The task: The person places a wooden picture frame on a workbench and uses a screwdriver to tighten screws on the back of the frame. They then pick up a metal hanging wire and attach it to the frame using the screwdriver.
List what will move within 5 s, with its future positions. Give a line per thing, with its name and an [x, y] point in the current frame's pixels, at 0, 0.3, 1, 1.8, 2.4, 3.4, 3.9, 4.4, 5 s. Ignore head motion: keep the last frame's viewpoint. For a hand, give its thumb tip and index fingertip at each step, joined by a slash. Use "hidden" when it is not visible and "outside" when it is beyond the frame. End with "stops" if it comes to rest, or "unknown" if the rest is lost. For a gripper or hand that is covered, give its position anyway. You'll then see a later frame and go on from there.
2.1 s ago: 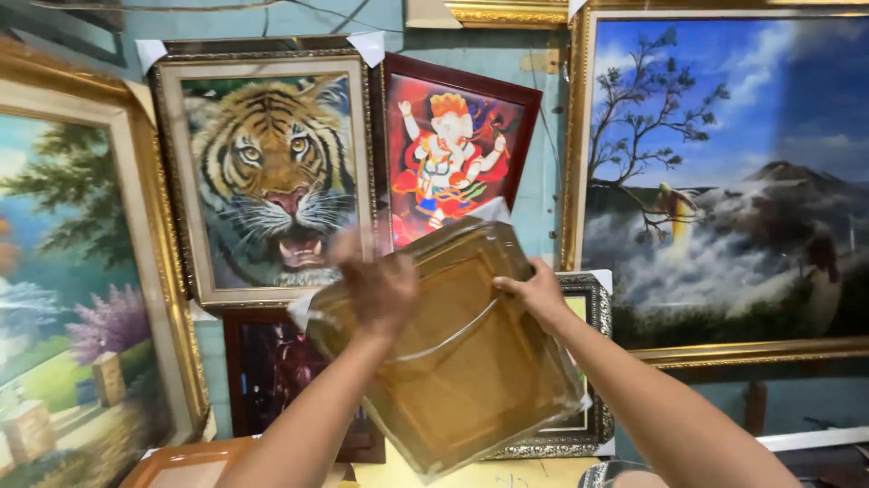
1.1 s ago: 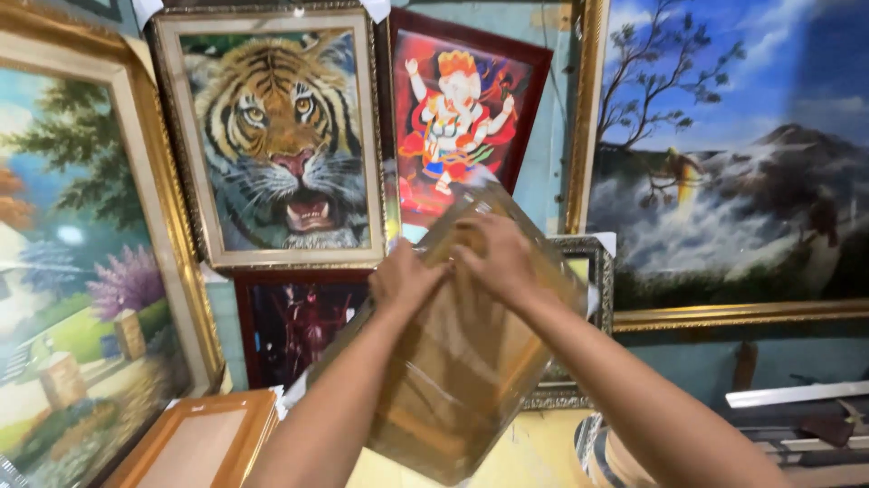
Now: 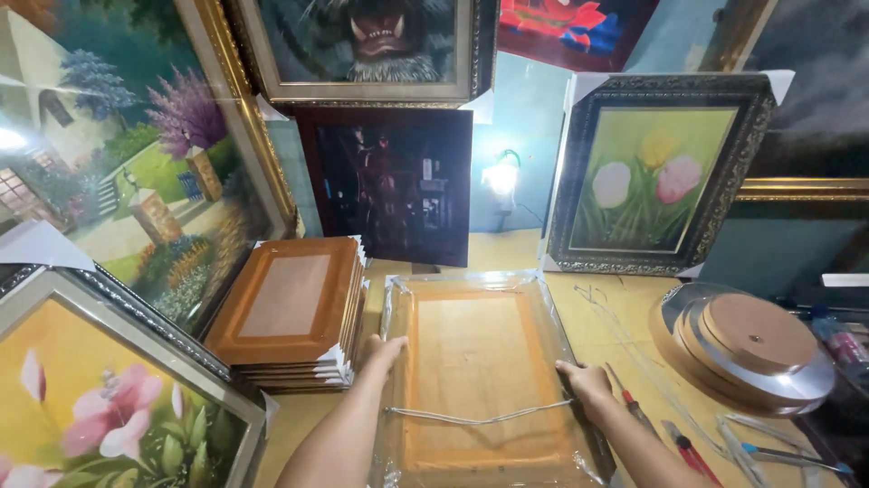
screwdriver with dark and red handle: [633, 405] [633, 405] [633, 405] [633, 405] [633, 405] [633, 403] [629, 379] [627, 375] [614, 377]
left hand: [405, 341]/[389, 349] [406, 357]/[377, 343] [425, 429]/[398, 396] [457, 441]/[441, 418] [465, 450]/[449, 437] [463, 454]/[463, 437] [569, 435]/[561, 403] [578, 428]/[565, 403] [578, 427]/[564, 403]
right hand: [556, 363]/[563, 369] [549, 368]/[568, 359] [532, 409]/[547, 380] [554, 416]/[552, 388] [555, 417]/[549, 413] [633, 419]/[642, 397] [636, 387]/[646, 380] [639, 371]/[647, 358] [625, 370]/[629, 358]

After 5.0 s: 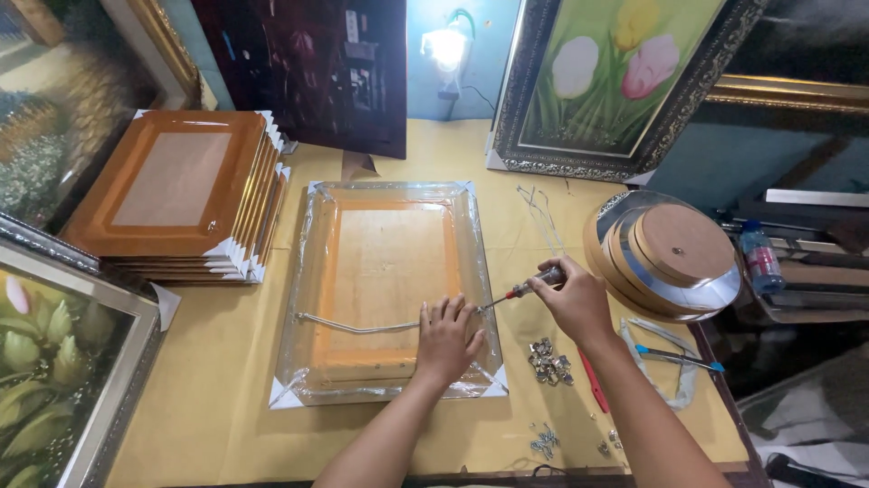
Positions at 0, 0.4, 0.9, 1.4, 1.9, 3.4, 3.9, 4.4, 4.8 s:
screwdriver with dark and red handle: [524, 287] [523, 285] [516, 283] [512, 287] [510, 288] [505, 288] [499, 291] [499, 288] [508, 287]
right hand: [531, 283]/[539, 270] [528, 279]/[536, 267] [527, 258]/[548, 272] [522, 276]/[531, 277] [527, 289]/[517, 289] [509, 275]/[515, 277] [512, 280]/[494, 290] [479, 272]/[511, 221] [513, 259]/[528, 271]

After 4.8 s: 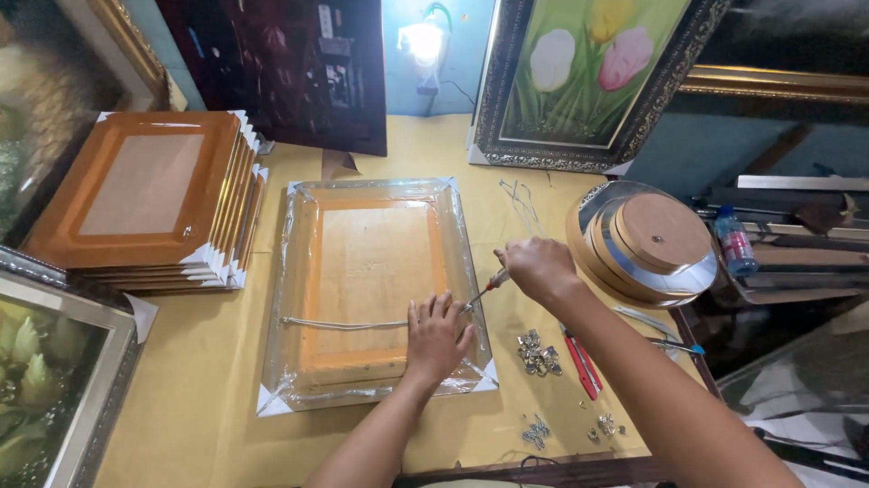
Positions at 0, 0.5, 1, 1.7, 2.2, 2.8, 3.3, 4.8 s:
right hand: [499, 253]/[515, 264] [499, 280]/[498, 273] [513, 282]/[465, 241] [494, 258]/[512, 270] [505, 274]/[491, 280] [459, 262]/[492, 211] [494, 262]/[511, 265] [456, 252]/[484, 219]

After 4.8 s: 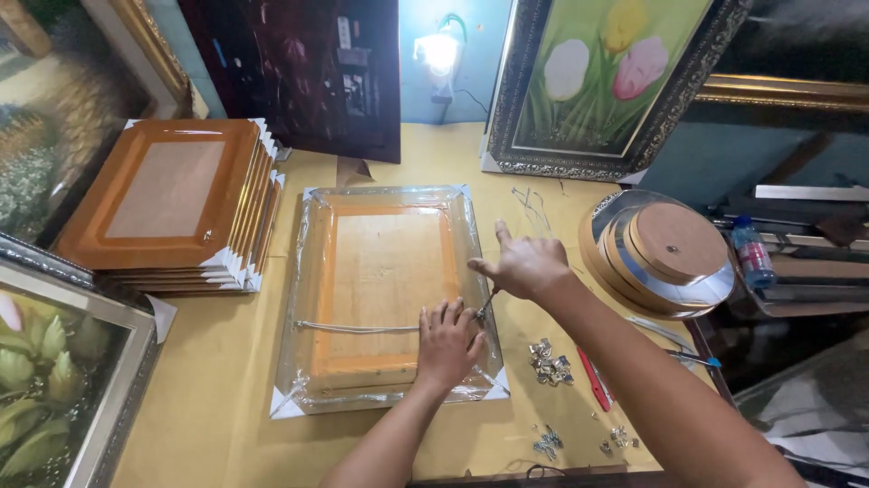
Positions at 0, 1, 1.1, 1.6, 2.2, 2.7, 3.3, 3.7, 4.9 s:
screwdriver with dark and red handle: [493, 293] [491, 288] [487, 292] [496, 291] [492, 295] [500, 285] [499, 301] [492, 311] hidden
right hand: [470, 259]/[498, 227] [489, 285]/[476, 291] [488, 289]/[478, 295] [481, 256]/[509, 282] [498, 286]/[502, 281] [513, 277]/[493, 288] [504, 288]/[516, 301] [500, 316]/[500, 307] [456, 305]/[494, 250]

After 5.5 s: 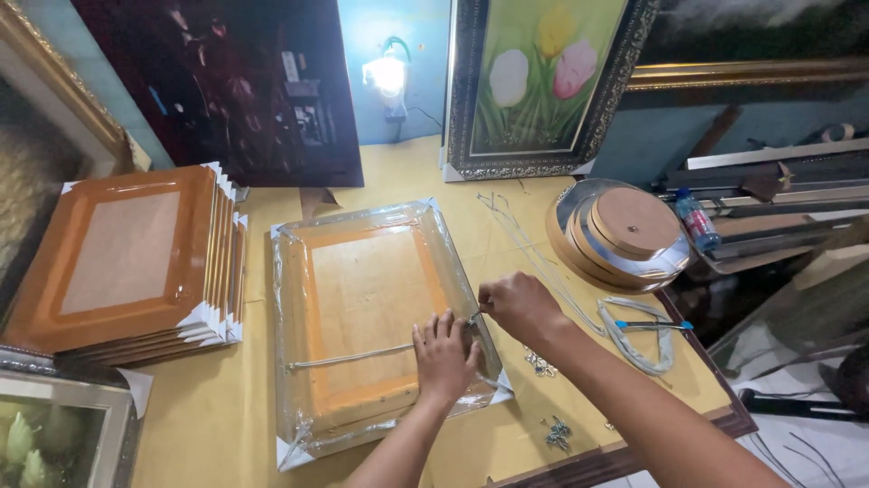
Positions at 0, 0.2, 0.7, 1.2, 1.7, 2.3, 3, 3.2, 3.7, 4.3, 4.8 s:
right hand: [485, 303]/[486, 303] [488, 300]/[480, 289] [518, 298]/[464, 269] [486, 295]/[511, 293] [491, 299]/[490, 286] [503, 301]/[454, 245] [488, 301]/[495, 291] [483, 301]/[494, 282] [480, 293]/[481, 293] [451, 294]/[469, 232] [484, 294]/[499, 291]

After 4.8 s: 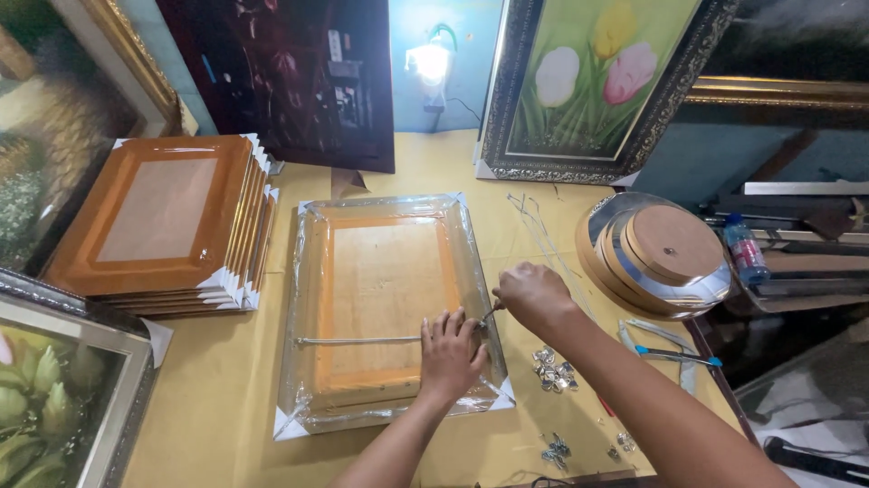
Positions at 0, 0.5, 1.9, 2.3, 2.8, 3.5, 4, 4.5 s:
right hand: [495, 300]/[512, 299] [507, 295]/[494, 305] [501, 293]/[511, 286] [505, 295]/[503, 291] [511, 315]/[484, 255] [509, 297]/[516, 299] [510, 299]/[491, 298] [485, 283]/[516, 305]

